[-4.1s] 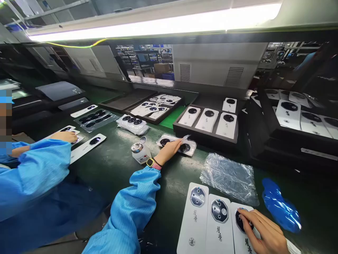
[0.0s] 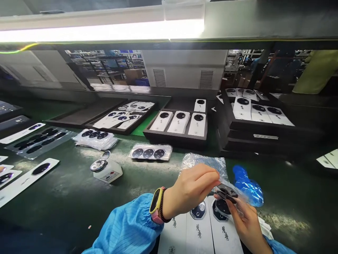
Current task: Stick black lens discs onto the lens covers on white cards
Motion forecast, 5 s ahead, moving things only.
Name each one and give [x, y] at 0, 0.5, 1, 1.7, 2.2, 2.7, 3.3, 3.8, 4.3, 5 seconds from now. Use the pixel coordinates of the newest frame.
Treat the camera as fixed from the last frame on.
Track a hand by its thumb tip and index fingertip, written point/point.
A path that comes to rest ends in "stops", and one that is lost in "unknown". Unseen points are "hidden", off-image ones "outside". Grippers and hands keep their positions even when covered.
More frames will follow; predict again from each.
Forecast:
clear sheet of black lens discs: [228, 191] [225, 198] [220, 221] [212, 200] [211, 174] [212, 169] [203, 171] stops
left hand: [219, 180]/[222, 182] [224, 195]/[224, 195] [226, 206]/[230, 215] [206, 156]/[218, 161] [207, 170]/[218, 152] [205, 180]/[221, 175] [190, 179]/[204, 176] [192, 180]/[205, 175] [208, 190]/[207, 177] [222, 184]/[222, 188]
right hand: [228, 200]/[217, 197] [227, 203]/[216, 194] [264, 217]/[220, 211] [238, 179]/[231, 201] [244, 158]/[238, 154] [220, 167]/[218, 152] [212, 171]/[211, 157] [219, 171]/[220, 165] [224, 185]/[223, 171] [225, 180]/[227, 180]

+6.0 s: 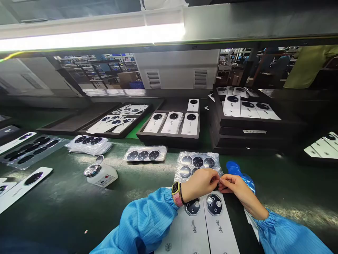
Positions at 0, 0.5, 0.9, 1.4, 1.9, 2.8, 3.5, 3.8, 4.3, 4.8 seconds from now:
left hand: [215, 181]/[216, 183] [217, 180]/[215, 179] [216, 177]/[213, 179] [217, 176]/[213, 179] [215, 179]/[215, 179] [216, 180]/[214, 182] [217, 178]/[214, 181] [210, 172]/[209, 171] [201, 160]/[198, 158] [220, 186]/[212, 173]
right hand: [218, 178]/[218, 183] [218, 173]/[218, 181] [217, 175]/[214, 175] [215, 176]/[214, 181] [216, 175]/[215, 179] [216, 176]/[215, 180] [218, 178]/[217, 183] [222, 182]/[221, 187] [224, 183]/[221, 186] [218, 173]/[212, 166]

